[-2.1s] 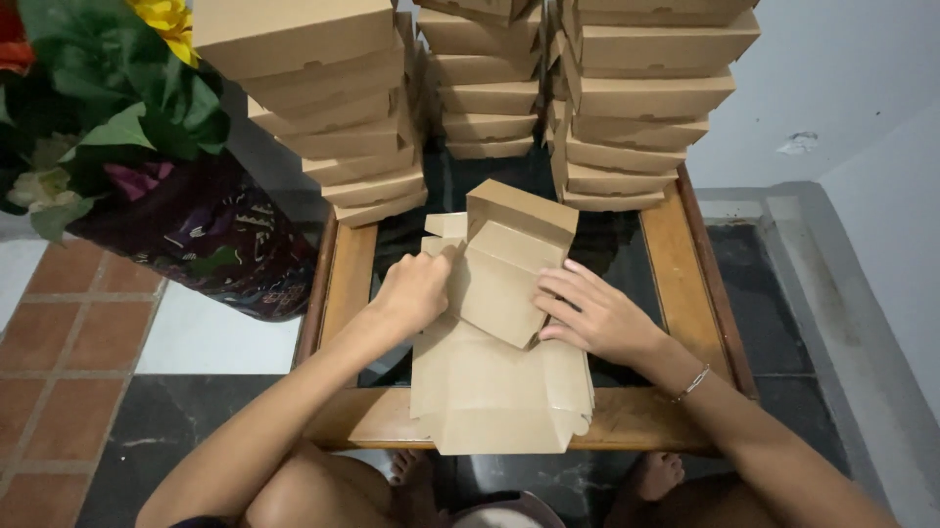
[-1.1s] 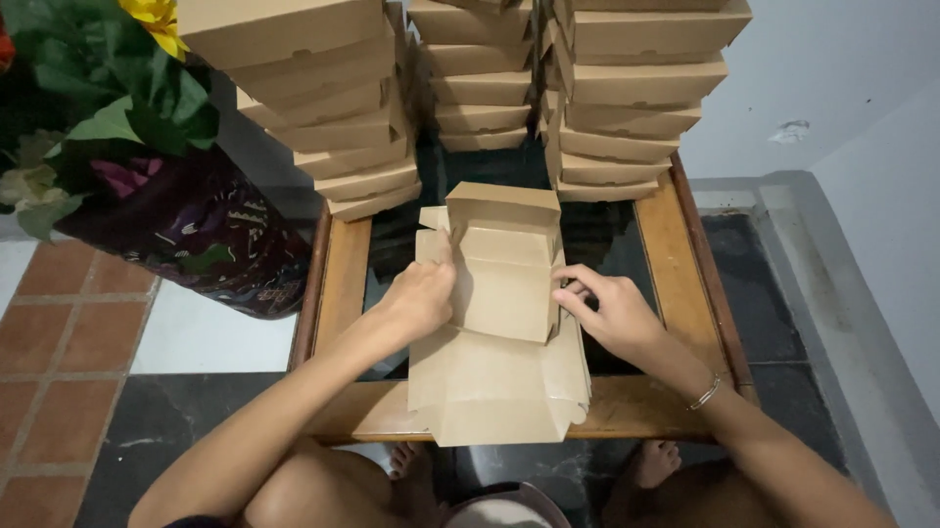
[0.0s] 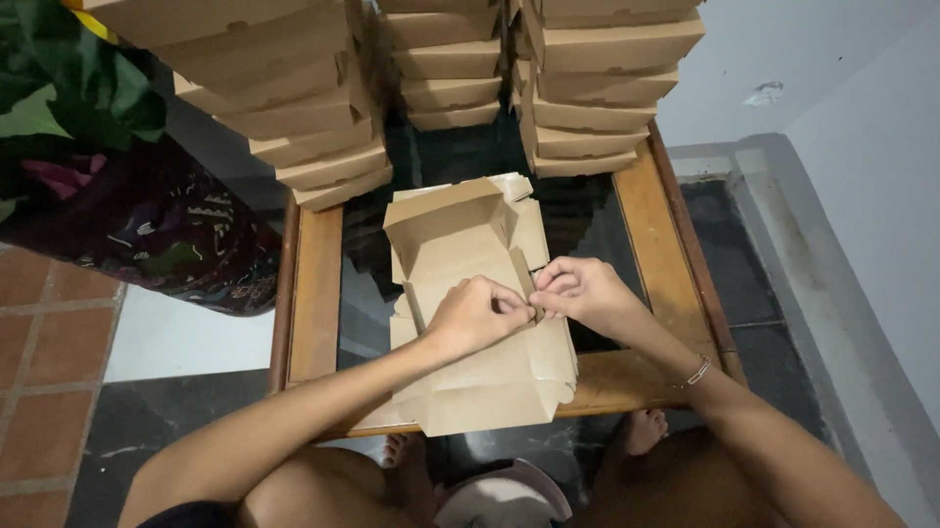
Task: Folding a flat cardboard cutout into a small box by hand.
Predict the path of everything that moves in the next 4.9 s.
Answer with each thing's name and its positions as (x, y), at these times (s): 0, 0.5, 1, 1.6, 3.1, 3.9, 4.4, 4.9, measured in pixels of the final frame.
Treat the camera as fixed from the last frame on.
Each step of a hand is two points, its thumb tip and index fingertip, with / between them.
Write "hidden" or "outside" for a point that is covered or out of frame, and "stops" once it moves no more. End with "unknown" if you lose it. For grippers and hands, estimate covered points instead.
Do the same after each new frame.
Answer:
brown cardboard clamshell box: (458, 264) (457, 263) (450, 258) (452, 259) (443, 277) (437, 286) stops
left hand: (531, 318)/(533, 316) (525, 317)/(527, 317) (522, 307)/(524, 301) (542, 277)/(541, 270) (545, 278)/(543, 264) (538, 282)/(538, 269) stops
right hand: (534, 302)/(537, 290) (534, 306)/(537, 290) (542, 297)/(543, 281) (550, 259)/(556, 244) (547, 256)/(540, 252) (543, 260)/(537, 260) (543, 266)/(536, 267) (539, 271)/(533, 271)

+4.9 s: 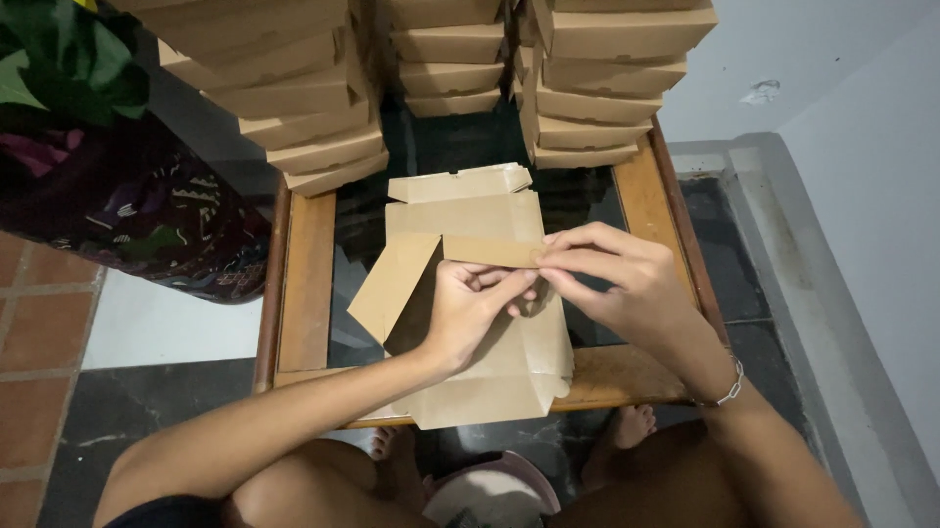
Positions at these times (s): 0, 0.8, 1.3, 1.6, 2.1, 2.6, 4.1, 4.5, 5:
brown cardboard clamshell box: (438, 276) (439, 271) (437, 271) (443, 265) (499, 291) (460, 285) (447, 285) stops
left hand: (534, 277)/(535, 264) (533, 284)/(530, 271) (526, 273)/(525, 268) (527, 269)/(531, 257) (529, 299)/(533, 284) (453, 224)/(454, 199) (391, 204)/(425, 197) (355, 202)/(404, 199) (350, 205)/(402, 201)
right hand: (545, 265)/(538, 265) (539, 289)/(538, 279) (532, 291)/(524, 277) (540, 266)/(535, 254) (527, 233)/(527, 234) (501, 238)/(496, 243) (500, 244)/(498, 239) (491, 245)/(493, 242) (498, 241)/(504, 249)

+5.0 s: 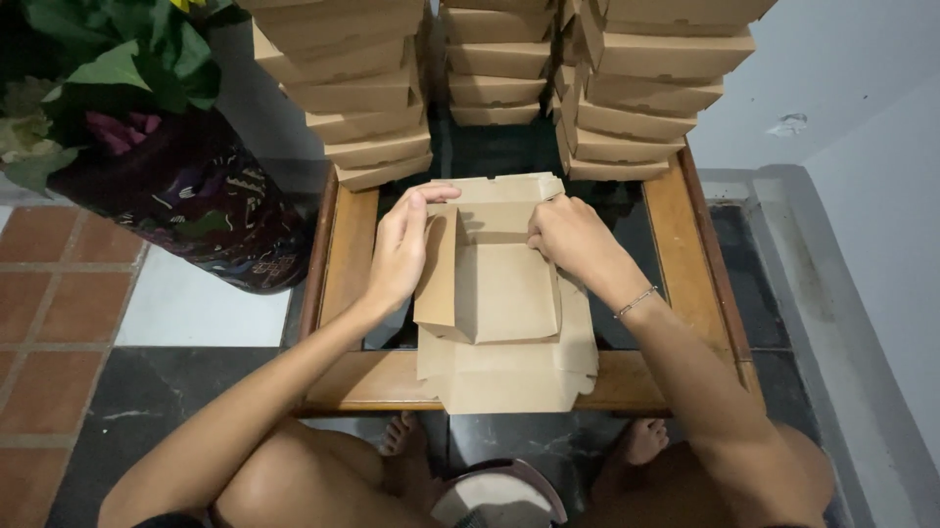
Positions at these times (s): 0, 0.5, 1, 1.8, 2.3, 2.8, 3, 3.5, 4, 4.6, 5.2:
brown cardboard clamshell box: (488, 274) (497, 262) (505, 264) (515, 272) (525, 274) (532, 260) (539, 262) (548, 288) (550, 292) stops
left hand: (413, 191)/(458, 192) (449, 343)/(467, 218) (470, 333)/(471, 241) (496, 335)/(499, 250) (527, 328)/(529, 262) (536, 310)/(526, 236) (533, 304)/(517, 225) (550, 331)/(545, 261) (551, 338)/(544, 274) (551, 338)/(543, 285) (555, 341)/(546, 288)
right hand: (534, 243)/(539, 251) (541, 232)/(544, 204) (562, 358)/(549, 232) (554, 352)/(550, 230) (554, 353)/(551, 229) (549, 326)/(564, 215) (568, 329)/(582, 196) (580, 376)/(579, 216) (578, 373)/(597, 211) (578, 376)/(598, 212) (575, 377)/(587, 216)

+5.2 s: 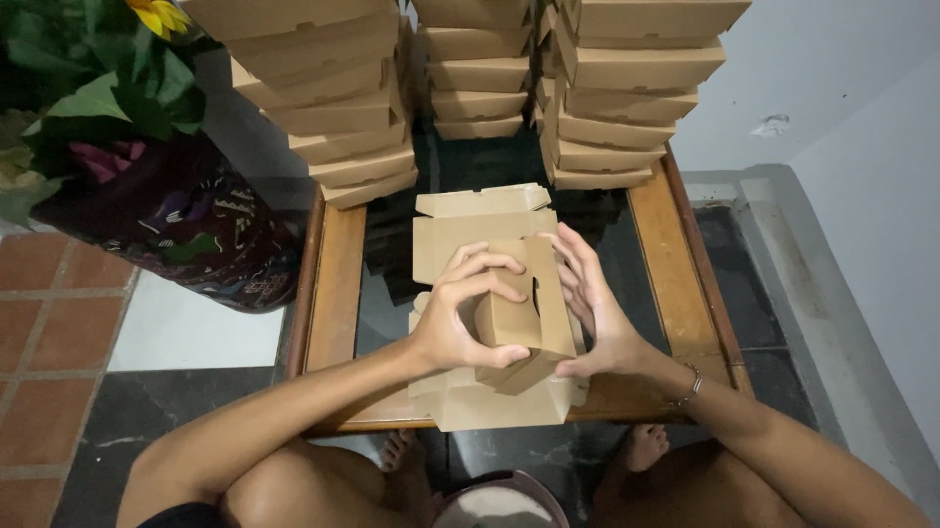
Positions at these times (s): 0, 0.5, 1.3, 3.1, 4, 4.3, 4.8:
brown cardboard clamshell box: (524, 311) (526, 276) (523, 257) (505, 254) (491, 263) (504, 263) (499, 259)
left hand: (531, 354)/(522, 302) (517, 275)/(508, 239) (499, 267)/(469, 210) (521, 306)/(529, 243) (479, 313)/(492, 246) (495, 321)/(502, 248) (480, 315)/(487, 244)
right hand: (552, 390)/(561, 228) (522, 326)/(551, 232) (551, 280)/(565, 218) unknown

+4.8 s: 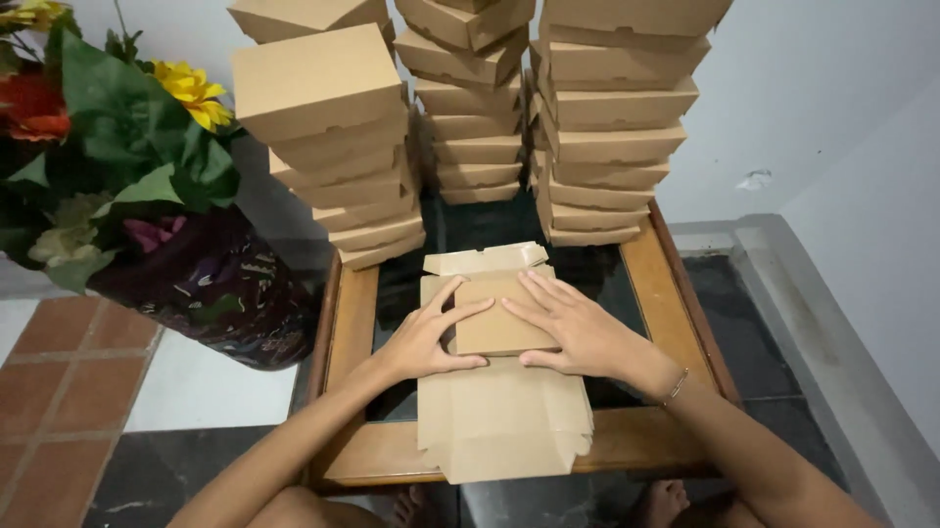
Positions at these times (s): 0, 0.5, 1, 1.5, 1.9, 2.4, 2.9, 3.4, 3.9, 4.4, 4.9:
brown cardboard clamshell box: (502, 312) (500, 311) (381, 86) outside outside outside outside outside hidden hidden hidden
left hand: (486, 365)/(491, 298) (453, 383)/(466, 276) (454, 346)/(462, 286) (454, 335)/(457, 293) (454, 335)/(459, 295) (475, 332)/(471, 294) (496, 306)/(499, 269) (496, 259)/(497, 249) (487, 266)/(490, 248) (487, 272)/(485, 251) (487, 274)/(487, 252)
right hand: (517, 366)/(505, 307) (525, 359)/(513, 294) (415, 157)/(386, 52) outside outside (329, 14)/outside (527, 346)/(523, 294) (498, 289)/(506, 248) stops

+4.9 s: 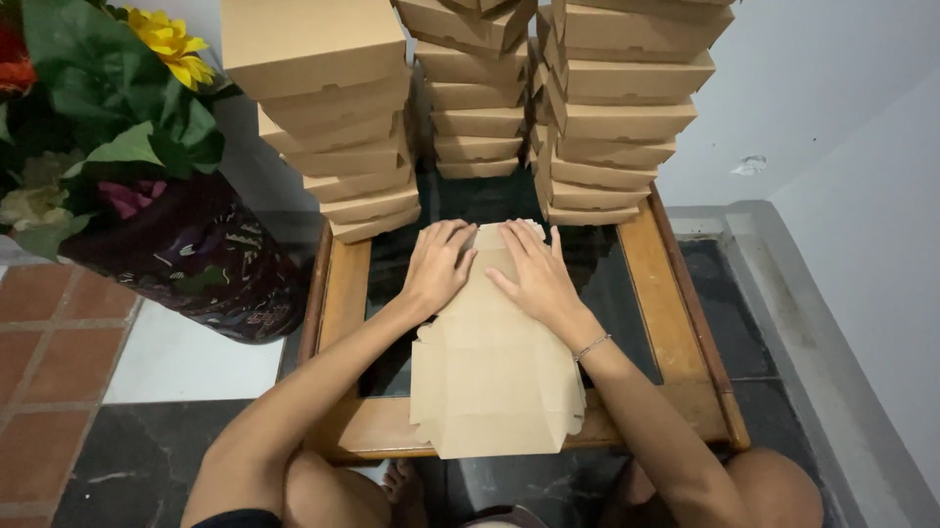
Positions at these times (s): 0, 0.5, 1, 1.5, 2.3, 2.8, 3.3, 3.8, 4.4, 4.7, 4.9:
left hand: (475, 252)/(475, 229) (472, 254)/(475, 244) (467, 255)/(480, 256) (445, 262)/(467, 256) (492, 309)/(487, 259) (537, 339)/(514, 268) (536, 346)/(520, 275) (521, 335)/(521, 310) (531, 334)/(513, 279) (528, 312)/(516, 274) (534, 262)/(524, 257)
right hand: (487, 271)/(499, 230) (495, 267)/(500, 234) (511, 256)/(499, 254) (555, 259)/(518, 257) (503, 283)/(500, 260) (534, 277)/(522, 264) (513, 266)/(511, 265) (442, 261)/(442, 271) (512, 258)/(513, 266) (551, 269)/(547, 276) (545, 275)/(546, 277)

